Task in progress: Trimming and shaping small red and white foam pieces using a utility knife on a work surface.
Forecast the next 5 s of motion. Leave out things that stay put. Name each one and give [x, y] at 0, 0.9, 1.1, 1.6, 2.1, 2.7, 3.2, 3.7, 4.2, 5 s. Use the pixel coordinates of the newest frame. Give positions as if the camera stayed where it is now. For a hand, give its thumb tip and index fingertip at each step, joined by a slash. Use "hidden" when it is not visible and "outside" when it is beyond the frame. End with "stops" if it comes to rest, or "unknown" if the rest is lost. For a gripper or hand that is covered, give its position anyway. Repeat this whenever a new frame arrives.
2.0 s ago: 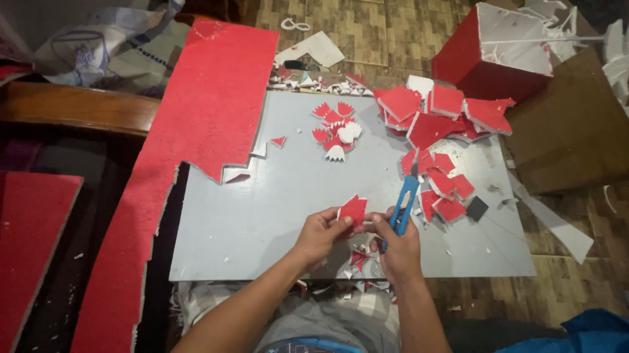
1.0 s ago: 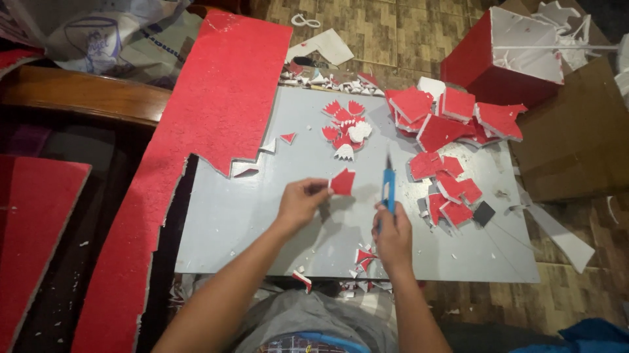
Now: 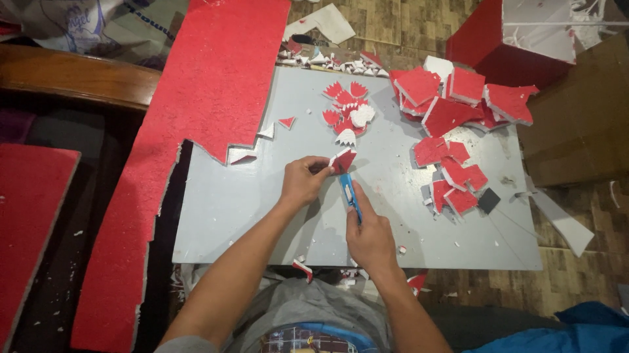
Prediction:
blue utility knife: [350, 194] [340, 181] [341, 179] [345, 182] [343, 181] [345, 182] [348, 186] [346, 182] [346, 191] [341, 188]
small red and white foam piece: [342, 162] [343, 161] [341, 159] [333, 157] [334, 162] [336, 161] [334, 162] [329, 159] [326, 162] [321, 157]
right hand: [353, 211]/[355, 183] [346, 204]/[349, 178] [346, 199]/[349, 174] [347, 195]/[348, 175] [348, 193]/[347, 174] [349, 193]/[350, 175] [352, 199]/[352, 178] [351, 191]/[350, 172] [351, 199]/[350, 179] [348, 197]/[345, 176]

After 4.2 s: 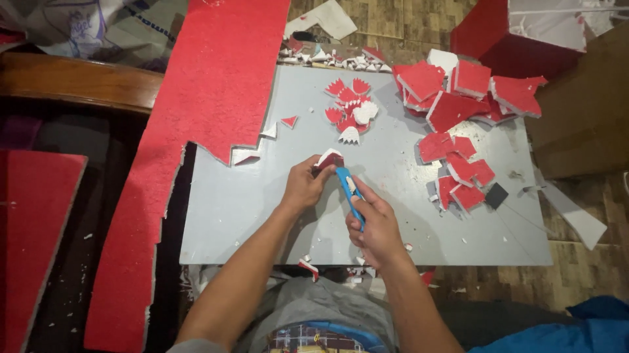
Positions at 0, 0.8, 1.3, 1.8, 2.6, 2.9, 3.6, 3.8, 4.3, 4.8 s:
blue utility knife: [350, 190] [344, 187] [345, 186] [345, 191] [378, 167] [384, 174] [351, 190] [352, 190] [352, 190] [347, 183]
small red and white foam piece: [329, 161] [325, 156] [326, 160] [324, 159] [351, 180] [342, 165] stops
left hand: [337, 166]/[336, 164] [330, 164]/[331, 158] [332, 169]/[334, 161] [333, 169]/[330, 167] [342, 185]/[336, 175] [334, 172]/[331, 164] stops
right hand: [354, 198]/[353, 178] [351, 196]/[349, 175] [349, 194]/[347, 174] [349, 201]/[350, 179] [360, 182]/[371, 171] [377, 190]/[379, 183] [354, 211]/[357, 185] stops

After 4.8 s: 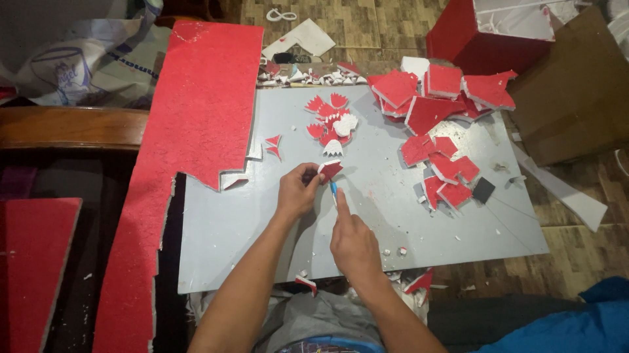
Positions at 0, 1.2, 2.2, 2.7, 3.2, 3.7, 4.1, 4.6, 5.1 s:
blue utility knife: [334, 191] [339, 194] [342, 195] [337, 186] [340, 192] [371, 187] [376, 186] [371, 194] [410, 195]
small red and white foam piece: [330, 171] [329, 169] [330, 171] [330, 170] [331, 171] [329, 171] [353, 203] [321, 174] [344, 184]
left hand: [321, 178]/[320, 170] [321, 177]/[320, 171] [321, 178]/[320, 170] [322, 178]/[321, 170] [323, 178]/[320, 171] [323, 178]/[319, 167] [345, 212]/[342, 199] [313, 180]/[310, 175] [336, 190]/[336, 184]
right hand: [342, 218]/[342, 191] [348, 225]/[349, 195] [346, 209]/[347, 185] [341, 200]/[342, 179] [345, 206]/[343, 184] [364, 201]/[372, 185] [360, 204]/[370, 191] [367, 207]/[369, 198] [406, 216]/[408, 202]

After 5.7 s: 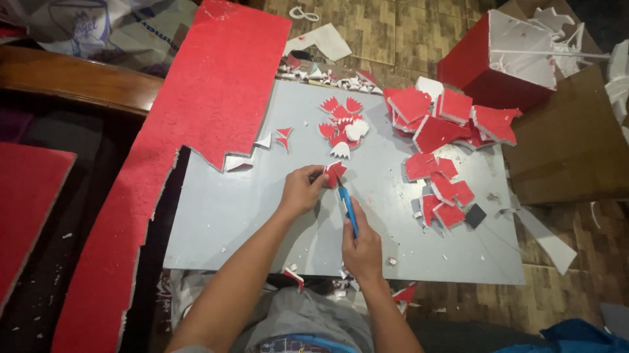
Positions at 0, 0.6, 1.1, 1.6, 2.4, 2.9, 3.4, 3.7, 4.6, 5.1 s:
blue utility knife: [347, 203] [345, 201] [343, 198] [342, 198] hidden hidden hidden [306, 202] [348, 205] [346, 201]
small red and white foam piece: [335, 174] [335, 174] [336, 175] [337, 176] [206, 191] [247, 190] [284, 190] [304, 189] [334, 179] [336, 180]
left hand: [326, 178]/[327, 171] [328, 178]/[327, 171] [327, 179]/[328, 171] [328, 180]/[327, 172] [205, 207]/[200, 193] unknown
right hand: [349, 222]/[352, 198] [348, 219]/[351, 196] [347, 222]/[350, 195] [346, 222]/[348, 196] [224, 240]/[225, 208] unknown

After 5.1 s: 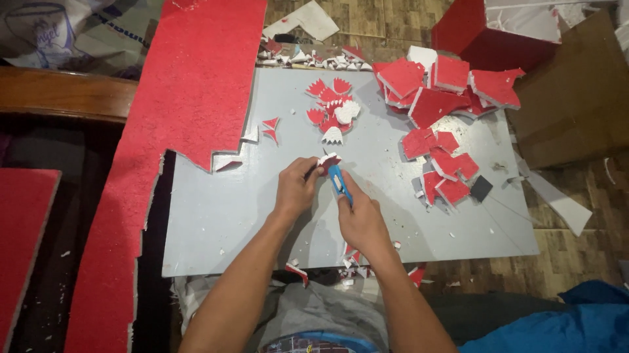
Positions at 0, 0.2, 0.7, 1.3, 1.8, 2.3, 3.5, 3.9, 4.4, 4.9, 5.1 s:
blue utility knife: [339, 182] [339, 186] [351, 200] [348, 155] [341, 181] [335, 181] [347, 185] [345, 183] [341, 178] stops
right hand: [342, 197]/[344, 173] [344, 203]/[345, 178] [356, 219]/[356, 190] [338, 168]/[347, 147] [344, 201]/[345, 174] [341, 202]/[341, 176] [350, 201]/[352, 181] [348, 196]/[349, 178] [344, 193]/[345, 176] stops

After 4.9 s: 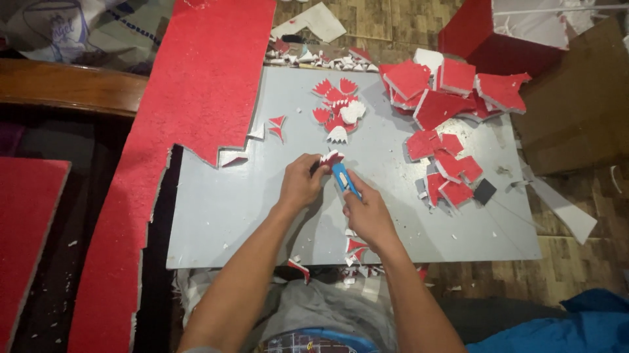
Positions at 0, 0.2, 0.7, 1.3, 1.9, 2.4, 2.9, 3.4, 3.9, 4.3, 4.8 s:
blue utility knife: [345, 180] [345, 182] [376, 170] [344, 185] [335, 174] [350, 184] [349, 185] [370, 186] [378, 190] [363, 172] [403, 193]
small red and white foam piece: [331, 159] [332, 158] [331, 158] [328, 159] [327, 160] [326, 160] [327, 162] [325, 163] [327, 169] [342, 185] [382, 211]
left hand: [327, 165]/[324, 161] [328, 167]/[324, 162] [329, 167]/[326, 159] [324, 166]/[322, 159] [323, 167]/[321, 159] [322, 166]/[321, 156] [321, 167]/[321, 157] [322, 169]/[321, 156] [326, 175]/[324, 166] [342, 192]/[341, 179] [320, 153]/[318, 131]
right hand: [348, 193]/[348, 175] [349, 195]/[348, 177] [372, 189]/[375, 174] [349, 206]/[350, 178] [342, 197]/[341, 172] [352, 200]/[358, 180] [351, 198]/[355, 178] [370, 202]/[374, 183] [376, 206]/[377, 194] [352, 185]/[360, 175] [389, 209]/[400, 197]

